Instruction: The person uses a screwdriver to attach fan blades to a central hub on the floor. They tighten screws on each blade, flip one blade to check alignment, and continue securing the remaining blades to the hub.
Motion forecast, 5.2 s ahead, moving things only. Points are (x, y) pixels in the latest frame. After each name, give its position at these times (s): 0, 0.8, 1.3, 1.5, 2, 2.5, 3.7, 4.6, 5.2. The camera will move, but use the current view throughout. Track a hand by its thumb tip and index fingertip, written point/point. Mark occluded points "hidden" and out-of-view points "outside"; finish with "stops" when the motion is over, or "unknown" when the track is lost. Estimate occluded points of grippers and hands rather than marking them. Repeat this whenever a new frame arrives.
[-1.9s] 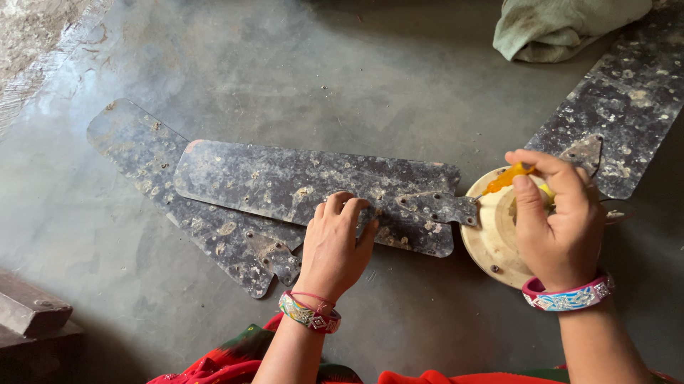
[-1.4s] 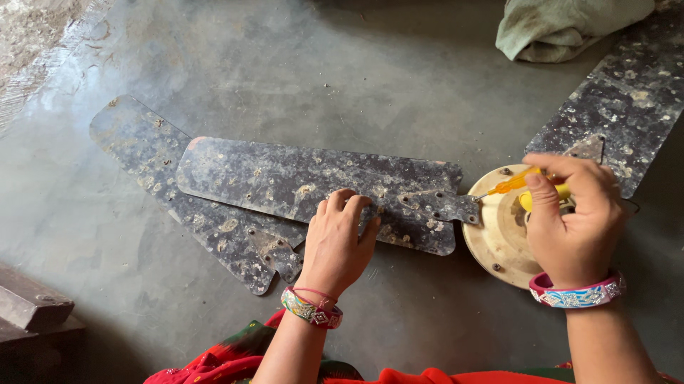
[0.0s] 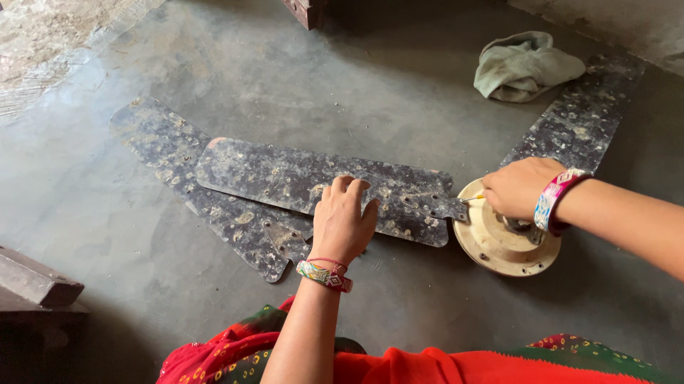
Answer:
yellow-handled screwdriver: (480, 196) (499, 139) (462, 158) (457, 160) (467, 124) (450, 146) (434, 201) (489, 251) (530, 234)
dark speckled fan blade: (326, 188) (326, 187) (331, 187) (332, 189) (328, 168) (191, 84) (151, 87) (312, 130) (306, 122)
left hand: (375, 201)/(366, 186) (376, 198)/(366, 184) (390, 223)/(365, 172) (372, 191)/(336, 164) (304, 164)/(264, 179) (295, 144)/(289, 135) (287, 148)/(282, 143) (303, 151)/(334, 142) (324, 151)/(337, 151)
right hand: (489, 190)/(499, 196) (500, 149)/(504, 135) (453, 168)/(456, 166) (445, 171)/(451, 175) (448, 137)/(450, 141) (433, 148)/(426, 158) (409, 193)/(407, 192) (472, 211)/(447, 207) (510, 186)/(516, 172)

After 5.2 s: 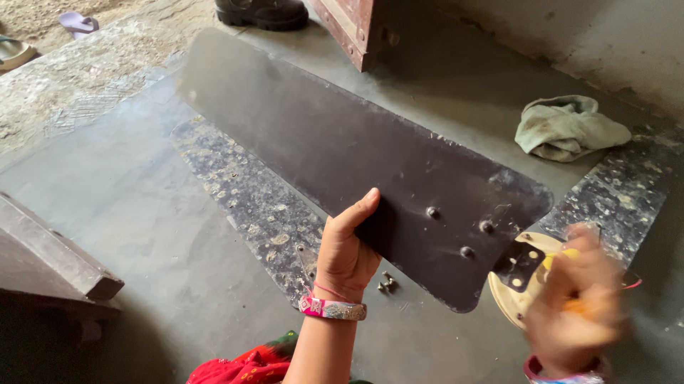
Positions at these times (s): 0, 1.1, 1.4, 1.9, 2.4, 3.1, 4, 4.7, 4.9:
yellow-handled screwdriver: (575, 306) (601, 260) (561, 281) (566, 280) (590, 240) (567, 226) hidden hidden hidden
dark speckled fan blade: (358, 165) (342, 160) (347, 163) (351, 169) (351, 164) (363, 161) (312, 203) (305, 201) (308, 197)
left hand: (371, 194)/(383, 195) (374, 193)/(381, 190) (373, 191)/(380, 190) (370, 191)/(376, 190) (378, 195)/(384, 191) (378, 195)/(384, 184) (345, 192)/(380, 155) (339, 186)/(377, 151) (351, 190)/(381, 154)
right hand: (555, 254)/(563, 241) (634, 258)/(577, 250) (526, 254)/(513, 254) (529, 255)/(517, 272) (528, 248)/(555, 221) (502, 243)/(535, 211) (535, 358)/(505, 331) (525, 368)/(503, 342) (522, 373)/(499, 328)

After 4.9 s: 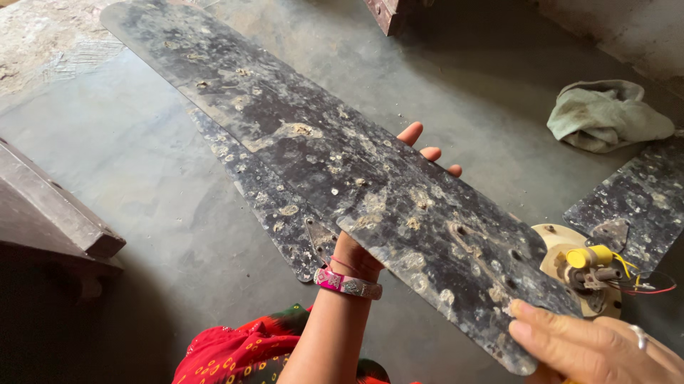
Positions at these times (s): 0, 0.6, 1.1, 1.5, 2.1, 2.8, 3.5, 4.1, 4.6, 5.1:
yellow-handled screwdriver: hidden (577, 219) (515, 200) (387, 194) (425, 199) (592, 231) (580, 229) (579, 222) (604, 242) (625, 259)
dark speckled fan blade: (337, 171) (413, 140) (359, 126) (298, 118) (294, 125) (323, 129) (367, 120) stops
left hand: (384, 167)/(417, 129) (405, 182)/(408, 175) (372, 161)/(377, 165) (308, 154)/(336, 137) (333, 183)/(332, 185) (342, 179)/(330, 173) (379, 183)/(377, 176) (392, 188)/(393, 183) (393, 190)/(396, 186) (394, 191)/(398, 187)
right hand: (546, 370)/(527, 324) (551, 222)/(553, 230) (464, 204)/(474, 186) (397, 190)/(374, 165) (415, 206)/(420, 188) (567, 235)/(556, 232) (595, 217)/(564, 215) (565, 216)/(580, 213) (671, 223)/(664, 222) (608, 251)/(609, 267)

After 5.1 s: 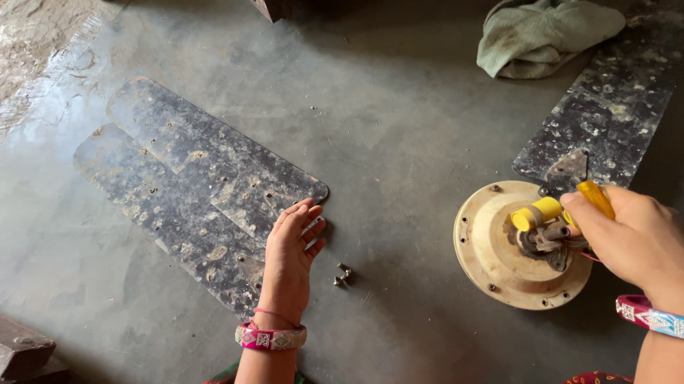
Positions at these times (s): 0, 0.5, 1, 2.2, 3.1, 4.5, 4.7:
yellow-handled screwdriver: (592, 201) (572, 206) (588, 219) (513, 207) (587, 198) (532, 220) (528, 226)
cream fan motor hub: (523, 245) (521, 244) (521, 244) (469, 228) (478, 227) (400, 194) (401, 198)
dark speckled fan blade: (601, 112) (601, 112) (601, 112) (601, 112) (594, 102) (590, 147) (587, 156)
left hand: (299, 210)/(311, 199) (301, 212)/(314, 200) (305, 212)/(317, 202) (311, 212)/(326, 203) (425, 245)/(446, 249) (342, 203)/(355, 180) (346, 205)/(357, 184)
right hand: (568, 197)/(578, 212) (545, 211)/(547, 200) (557, 248)/(571, 218) (473, 212)/(495, 204) (570, 174)/(576, 188) (508, 198)/(514, 201) (506, 202)/(513, 204)

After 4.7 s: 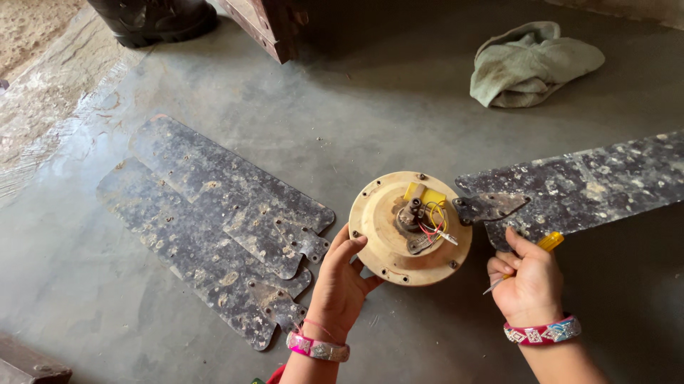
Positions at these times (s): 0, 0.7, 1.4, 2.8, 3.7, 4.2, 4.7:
yellow-handled screwdriver: (534, 254) (531, 262) (516, 273) (497, 215) (486, 215) (484, 217) (495, 227)
cream fan motor hub: (410, 228) (414, 227) (414, 217) (404, 211) stops
dark speckled fan blade: (586, 187) (592, 209) (607, 231) (628, 307) stops
left hand: (359, 237)/(369, 216) (372, 242)/(351, 220) (367, 240)/(380, 232) (396, 274)/(370, 222) stops
right hand: (512, 230)/(519, 232) (517, 237)/(518, 241) (507, 243)/(502, 247) (497, 208)/(502, 196) (482, 212)/(488, 196) (481, 211)/(487, 197) (493, 224)/(506, 217)

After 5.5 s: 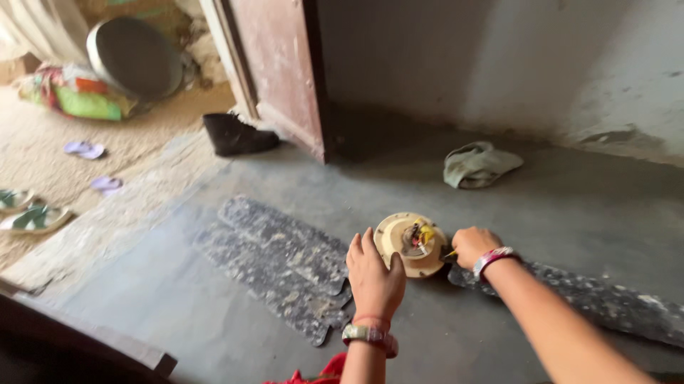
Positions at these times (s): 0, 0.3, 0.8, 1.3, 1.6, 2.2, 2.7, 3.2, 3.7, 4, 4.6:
cream fan motor hub: (411, 244) (411, 244) (399, 228) (410, 234) (410, 241) (404, 237) stops
left hand: (399, 246)/(369, 216) (424, 206)/(396, 180) (390, 253)/(371, 229) (388, 250)/(373, 233) (388, 255)/(373, 235) (379, 251)/(375, 250) (365, 240)/(379, 245) (364, 241)/(381, 245) (365, 240)/(378, 249) stops
right hand: (462, 247)/(456, 248) (453, 245)/(449, 243) (447, 239)/(444, 243) (457, 242)/(459, 242) (467, 248)/(466, 259) (463, 245)/(457, 248) (474, 246)/(464, 248) (473, 254)/(466, 253) (468, 249)/(474, 260) (466, 247)/(467, 249) (461, 251)/(462, 245)

